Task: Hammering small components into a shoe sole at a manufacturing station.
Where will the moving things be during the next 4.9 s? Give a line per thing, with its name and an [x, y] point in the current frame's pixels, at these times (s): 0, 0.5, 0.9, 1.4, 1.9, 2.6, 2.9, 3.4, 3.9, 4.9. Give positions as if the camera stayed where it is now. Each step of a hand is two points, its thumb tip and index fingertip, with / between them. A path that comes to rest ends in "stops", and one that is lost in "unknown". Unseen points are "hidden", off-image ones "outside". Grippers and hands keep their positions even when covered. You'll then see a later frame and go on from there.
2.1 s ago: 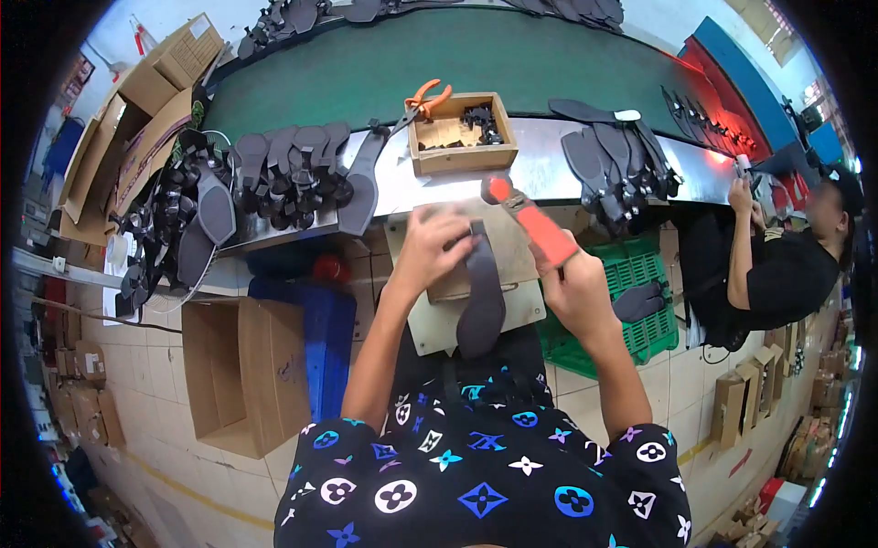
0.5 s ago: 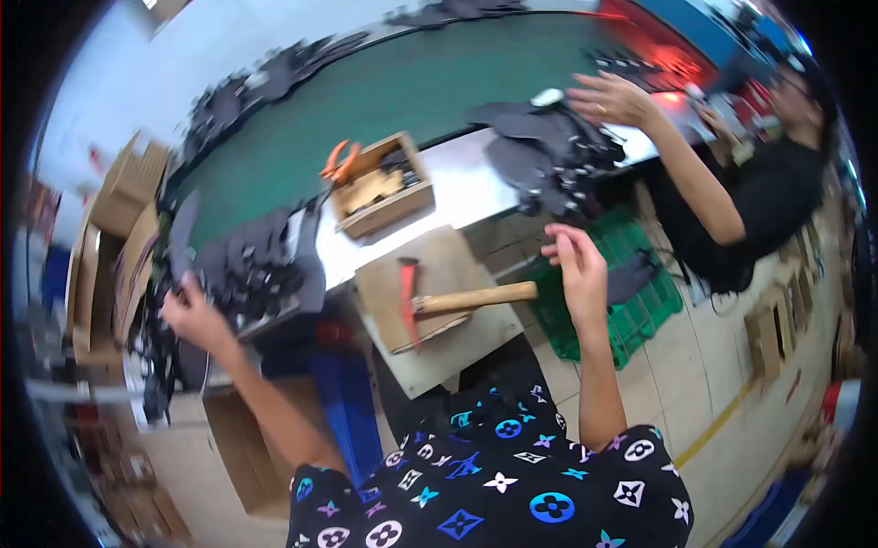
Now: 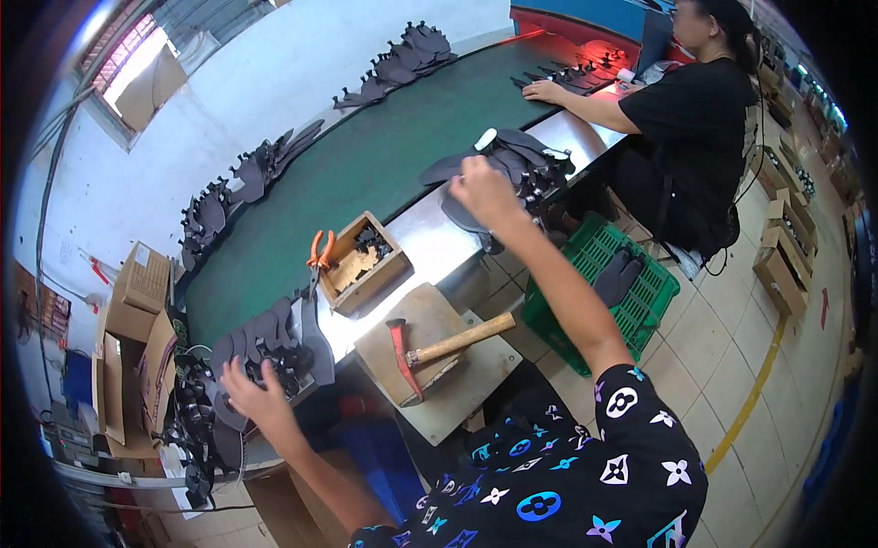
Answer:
red-headed hammer with wooden handle: [442, 348] [440, 345] [577, 362] [536, 343] [481, 261] [417, 279] [406, 289] [397, 323] [432, 301] [461, 308]
dark gray heeled shoe sole: [473, 192] [338, 385] [421, 365] [419, 368] [419, 368] [429, 361] [441, 366] [444, 371] [442, 370] [446, 377]
small black heel tip: hidden hidden hidden hidden [375, 299] [397, 314] [402, 321] [402, 323] [402, 326] [413, 340]
left hand: [264, 362]/[231, 359] [317, 359]/[296, 346] [399, 317]/[370, 299] [361, 266]/[359, 263] [359, 302]/[364, 284] [407, 311]/[394, 301] [409, 329]/[399, 317] [410, 337]/[397, 323] [408, 334]/[402, 322] [416, 351]/[409, 336]
right hand: [455, 182]/[467, 175] [445, 356]/[435, 302] [569, 376]/[581, 384] [534, 355]/[549, 364] [442, 321]/[432, 304] [412, 324]/[412, 314] [410, 319]/[405, 307] [408, 332]/[403, 321] [434, 348]/[434, 331] [463, 341]/[458, 328]

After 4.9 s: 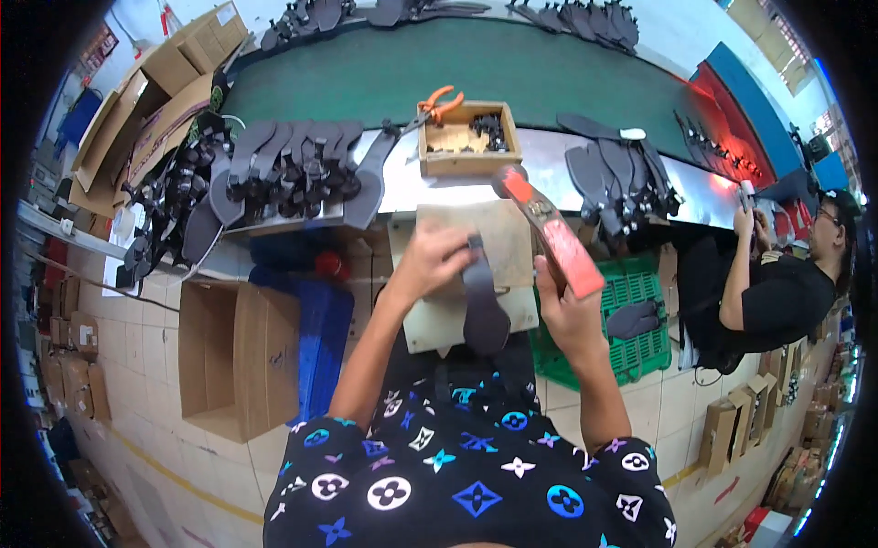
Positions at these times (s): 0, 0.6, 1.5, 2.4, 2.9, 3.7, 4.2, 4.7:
red-headed hammer with wooden handle: [551, 244] [489, 274] [489, 274] [489, 274] [489, 274] [586, 354] [600, 275] [574, 199]
dark gray heeled shoe sole: [483, 296] [491, 438] [520, 428] hidden hidden hidden hidden hidden
dark gray heeled shoe sole: [598, 130] [598, 130] [598, 130] [598, 130] [525, 182] [475, 260] stops
small black heel tip: [475, 241] [532, 379] [565, 368] hidden hidden hidden hidden hidden
left hand: [471, 253]/[472, 235] [520, 406]/[531, 421] [552, 392]/[543, 383] [492, 266]/[475, 217] [508, 210]/[493, 128] [482, 175]/[476, 159] [492, 143]/[491, 140] [496, 248]/[516, 236]
right hand: [539, 274]/[544, 260] [538, 397]/[516, 364] [563, 374]/[557, 340] [637, 137]/[643, 119] [566, 150]/[569, 150] [557, 378]/[559, 380] [572, 273]/[569, 261] [539, 224]/[523, 220]

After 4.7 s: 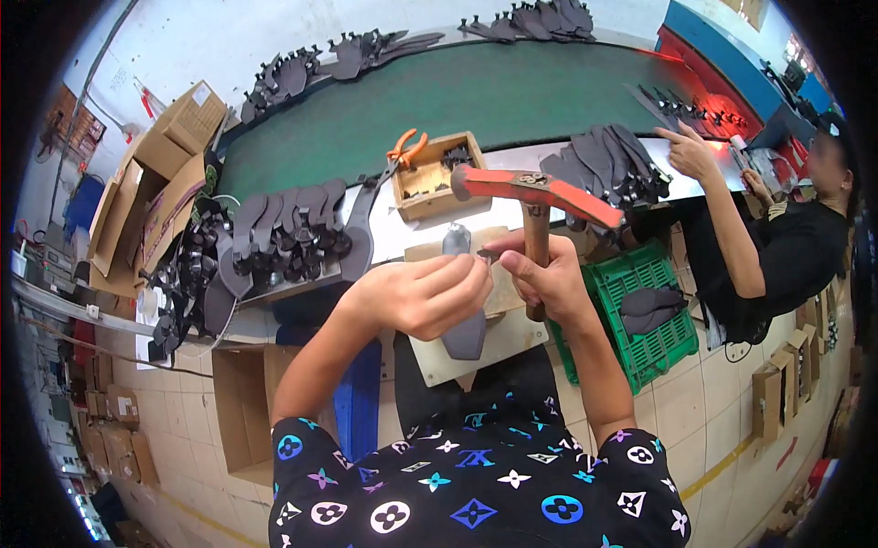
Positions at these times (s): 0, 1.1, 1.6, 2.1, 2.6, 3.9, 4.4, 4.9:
red-headed hammer with wooden handle: [536, 219] [489, 208] [480, 238] [483, 251] [514, 241] [499, 265] [469, 271] [471, 298]
dark gray heeled shoe sole: [462, 301] [474, 313] [473, 316] [473, 318] [474, 317] [477, 316] [472, 419] [465, 475]
small black heel tip: [487, 255] [460, 232] [456, 247] [457, 249] [459, 252] [460, 248] [472, 353] [503, 429]
left hand: [466, 287]/[481, 272] [464, 260]/[459, 244] [466, 262]/[453, 254] [463, 263]/[454, 246] [466, 262]/[452, 258] [464, 275]/[442, 228] [465, 379]/[471, 377] [482, 448]/[500, 466]
right hand: [503, 254]/[491, 253] [472, 233]/[467, 225] [467, 247]/[459, 236] [470, 258]/[466, 245] [515, 279]/[504, 259] [490, 299]/[491, 267] [484, 292]/[488, 277] [512, 446]/[491, 413]

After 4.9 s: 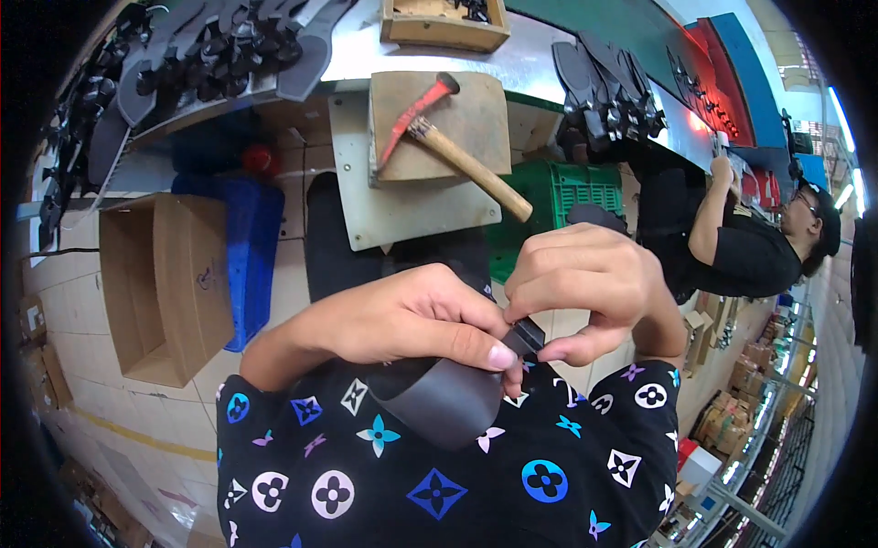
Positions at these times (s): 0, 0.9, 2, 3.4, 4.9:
orange-handled pliers: outside outside outside [498, 214] [471, 142]
dark gray heeled shoe sole: [450, 390] [435, 448] [440, 299] [367, 326] [383, 309]
small black heel tip: [530, 333] [525, 401] [462, 210] [351, 227] [358, 219]
left hand: [506, 361]/[513, 383] [493, 422]/[461, 414] [471, 242]/[479, 266] [354, 260]/[385, 262] [358, 239]/[377, 251]
right hand: [537, 358]/[515, 307] [531, 424]/[515, 365] [522, 190]/[505, 205] [517, 264]/[502, 273] [499, 165]/[502, 148]

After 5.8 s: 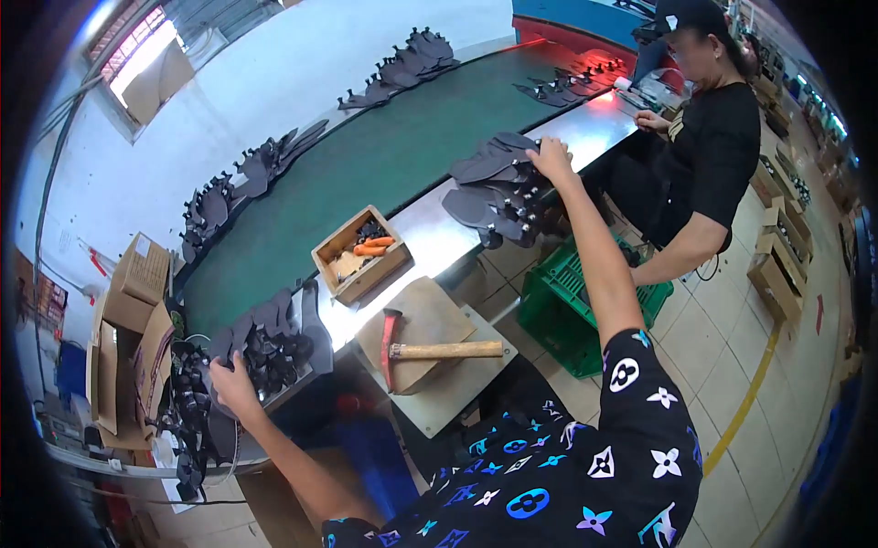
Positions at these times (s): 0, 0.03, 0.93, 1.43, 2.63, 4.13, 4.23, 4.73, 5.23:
red-headed hammer with wooden handle: [428, 351] [428, 351] [479, 349] [561, 343] [574, 350] [489, 312] [494, 307] [500, 313] [458, 276]
orange-handled pliers: [365, 248] [365, 248] [365, 248] [373, 249] [412, 235] stops
dark gray heeled shoe sole: [519, 145] [535, 142] [388, 376] [393, 322] [393, 322] [393, 322] [393, 322] [393, 322] [414, 332]
small black heel tip: hidden hidden hidden hidden hidden [414, 345] [416, 340] [435, 334] [423, 299]
left hand: [237, 352]/[219, 357] [243, 339]/[224, 343] [351, 338]/[341, 330] [373, 273]/[378, 252] [380, 218]/[375, 212] [401, 359]/[402, 349] [400, 355]/[407, 349] [421, 340]/[435, 333] [376, 294]/[366, 292]
right hand: [533, 154]/[543, 149] [548, 155]/[557, 149] [501, 357]/[499, 342] [547, 360]/[547, 364] [554, 359]/[552, 362] [422, 365]/[417, 333] [429, 360]/[423, 327] [433, 348]/[441, 328] [431, 307]/[427, 297]

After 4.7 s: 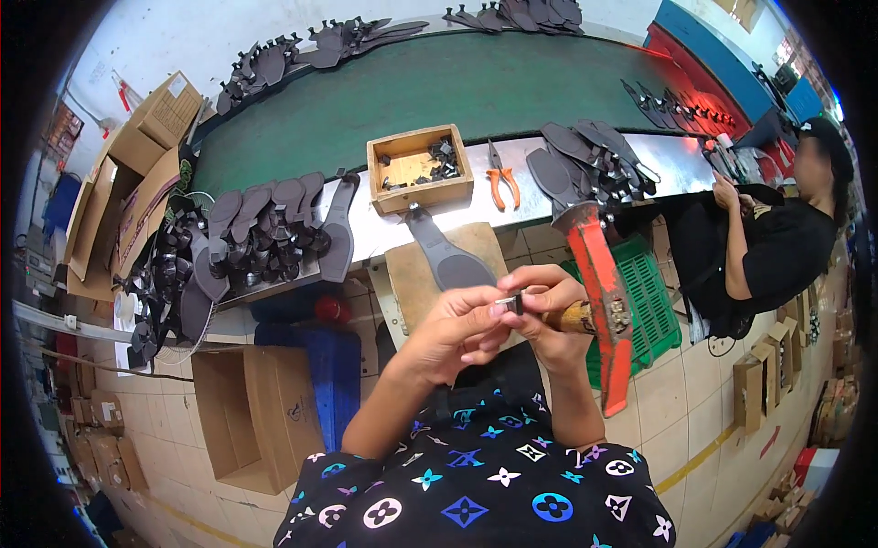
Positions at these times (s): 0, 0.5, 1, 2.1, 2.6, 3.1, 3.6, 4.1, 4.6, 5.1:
red-headed hammer with wooden handle: [593, 315] [539, 244] [465, 237] [519, 286] [487, 255] [477, 292] stops
dark gray heeled shoe sole: [444, 253] [456, 274] [462, 315] [466, 315] [462, 320] [456, 448] [453, 456] [445, 381] [218, 219] hidden
dark gray heeled shoe sole: hidden hidden hidden hidden hidden hidden hidden hidden [620, 144] [547, 88]
small black heel tip: [513, 303] [494, 250] hidden [448, 250] [446, 258] [467, 383] [469, 399] hidden hidden hidden
left hand: [493, 301]/[506, 298] [434, 217]/[423, 210] [450, 255]/[443, 240] [454, 277]/[403, 209] [444, 274]/[443, 255] [460, 409]/[471, 419] [466, 418]/[487, 440] [425, 319]/[425, 320] [209, 240]/[199, 248] [268, 222]/[231, 198]
right hand: [509, 319]/[528, 302] [499, 263]/[499, 250] [462, 252]/[457, 238] [487, 292]/[489, 271] [479, 280]/[482, 262] [458, 358]/[447, 329] [481, 395]/[449, 396] [480, 319]/[473, 282] [613, 157]/[639, 151] [555, 69]/[549, 80]

